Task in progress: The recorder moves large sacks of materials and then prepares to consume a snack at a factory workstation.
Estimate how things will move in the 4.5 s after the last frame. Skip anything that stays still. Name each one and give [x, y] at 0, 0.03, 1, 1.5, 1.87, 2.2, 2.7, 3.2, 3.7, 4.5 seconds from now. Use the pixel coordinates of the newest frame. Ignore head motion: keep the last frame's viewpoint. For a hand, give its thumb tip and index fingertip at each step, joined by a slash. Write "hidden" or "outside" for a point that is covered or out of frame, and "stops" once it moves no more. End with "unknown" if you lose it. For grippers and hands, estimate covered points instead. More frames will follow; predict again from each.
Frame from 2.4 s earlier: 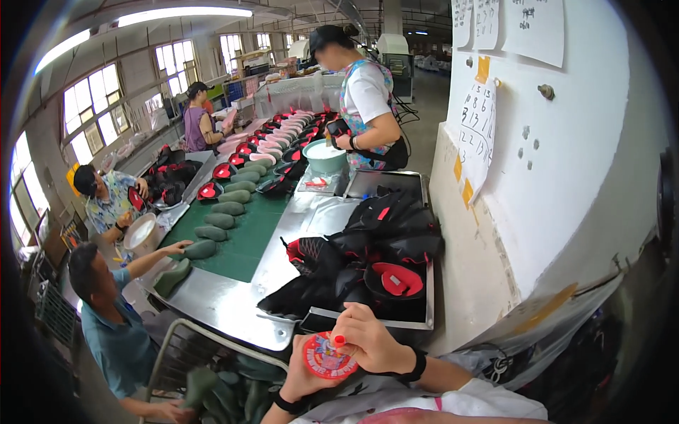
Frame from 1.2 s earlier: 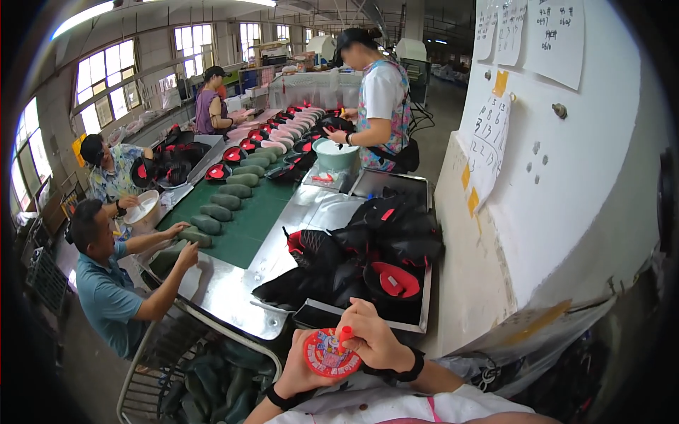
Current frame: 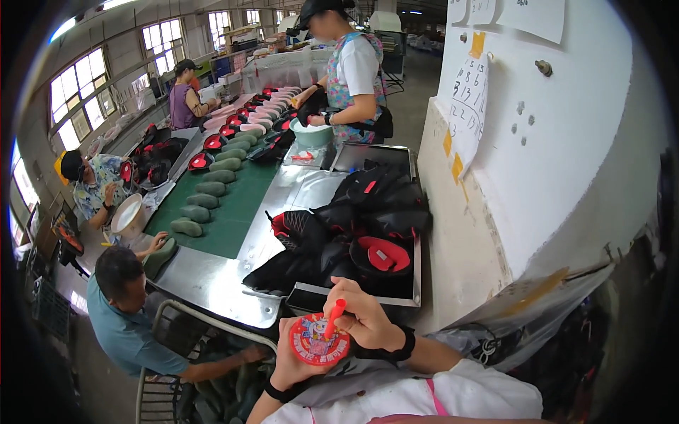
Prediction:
red straw: [334, 316] [334, 316] [330, 318] [331, 324] [330, 324] [330, 322] [323, 319] [325, 329] [324, 320] [331, 327]
right hand: [328, 322]/[328, 318] [329, 322]/[329, 318] [326, 327]/[325, 322] [328, 331]/[328, 326] [324, 331]/[326, 323] [326, 329]/[326, 327] [321, 330]/[320, 322] [319, 339]/[320, 328] [321, 332]/[325, 325] [324, 340]/[328, 331]

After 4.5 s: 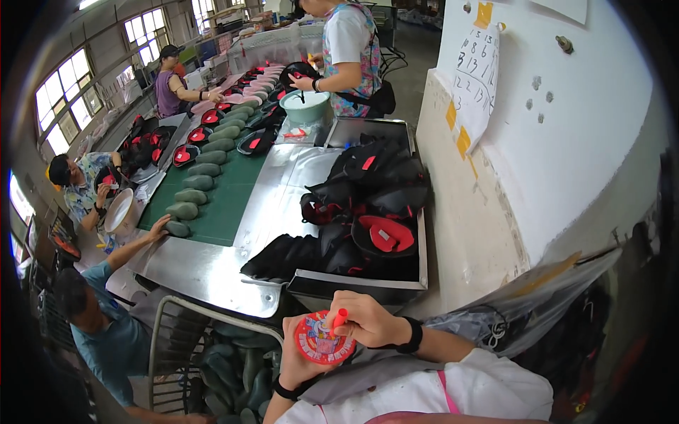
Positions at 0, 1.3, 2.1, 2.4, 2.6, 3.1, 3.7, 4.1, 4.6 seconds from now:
drink cup with red cartoon lid: [324, 338] [320, 345] [324, 350] [321, 351] [319, 350] [314, 351] [318, 348] [315, 336] [324, 339]
red straw: [338, 321] [331, 329] [327, 333] [323, 336] [322, 334] [317, 332] [316, 331] [322, 325] [328, 316]
left hand: [344, 357]/[317, 319] [338, 361]/[311, 328] [343, 366]/[318, 331] [338, 365]/[312, 335] [336, 366]/[310, 334] [334, 363]/[303, 331] [339, 362]/[309, 332] [342, 350]/[306, 321] [345, 352]/[314, 324]
right hand: [332, 335]/[336, 326] [326, 340]/[320, 327] [325, 347]/[326, 331] [321, 349]/[321, 333] [318, 347]/[320, 330] [316, 347]/[317, 329] [318, 343]/[316, 328] [319, 333]/[323, 323] [323, 327]/[326, 318]

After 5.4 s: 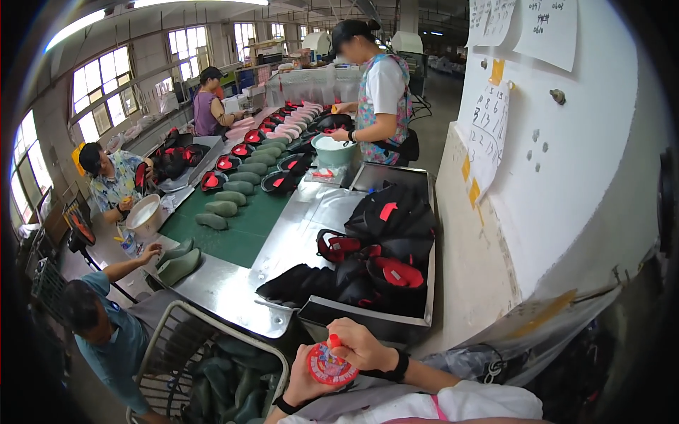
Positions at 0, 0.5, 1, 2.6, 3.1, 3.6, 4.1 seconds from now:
drink cup with red cartoon lid: [332, 364] [319, 362] [324, 367] [304, 357] [269, 362] [263, 380] [271, 371]
red straw: [333, 343] [327, 350] [324, 351] [304, 343] [265, 347] [254, 370] [275, 361]
left hand: [346, 381]/[324, 347] [337, 378]/[312, 346] [338, 382]/[315, 351] [287, 340]/[302, 346] [287, 379]/[263, 348] [279, 395]/[256, 362] [283, 388]/[260, 348]
right hand: [329, 353]/[332, 341] [323, 357]/[325, 351] [322, 362]/[321, 347] [338, 344]/[332, 341] [298, 356]/[292, 344] [253, 377]/[252, 365] [268, 370]/[272, 361]

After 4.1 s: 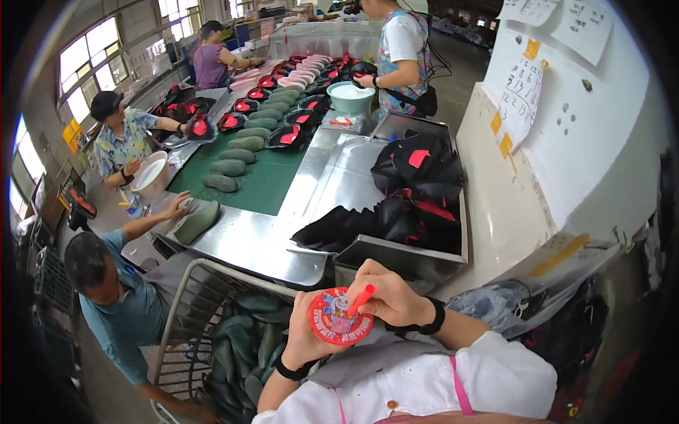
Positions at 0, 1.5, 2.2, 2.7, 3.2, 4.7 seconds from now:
drink cup with red cartoon lid: [341, 316] [420, 311] [405, 318] [401, 327] [397, 330] [393, 337]
red straw: [361, 300] [466, 331] [446, 342] [450, 344] [448, 345] [444, 353]
left hand: [353, 333]/[330, 293] [423, 300]/[420, 270] [409, 309]/[403, 275] [407, 320]/[395, 280] [408, 333]/[384, 285] [404, 336]/[377, 294]
right hand: [356, 311]/[356, 301] [450, 335]/[457, 319] [437, 349]/[431, 338] [450, 352]/[431, 343] [432, 353]/[435, 346] [428, 362]/[430, 354]

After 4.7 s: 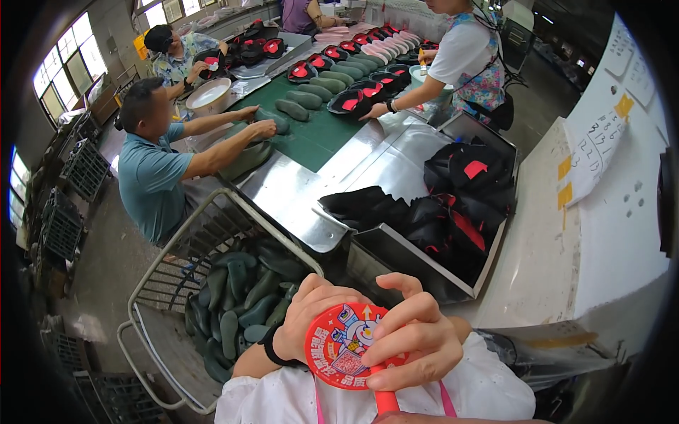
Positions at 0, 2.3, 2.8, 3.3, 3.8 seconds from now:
drink cup with red cartoon lid: [353, 346] [342, 292] stops
red straw: [384, 393] [367, 272] [371, 274] [383, 270] [368, 284]
left hand: [367, 348]/[358, 296] [359, 314]/[339, 268] stops
right hand: [366, 391]/[368, 387] [354, 284]/[359, 274] [358, 289]/[360, 278] [372, 285]/[371, 275] [356, 293]/[358, 279]

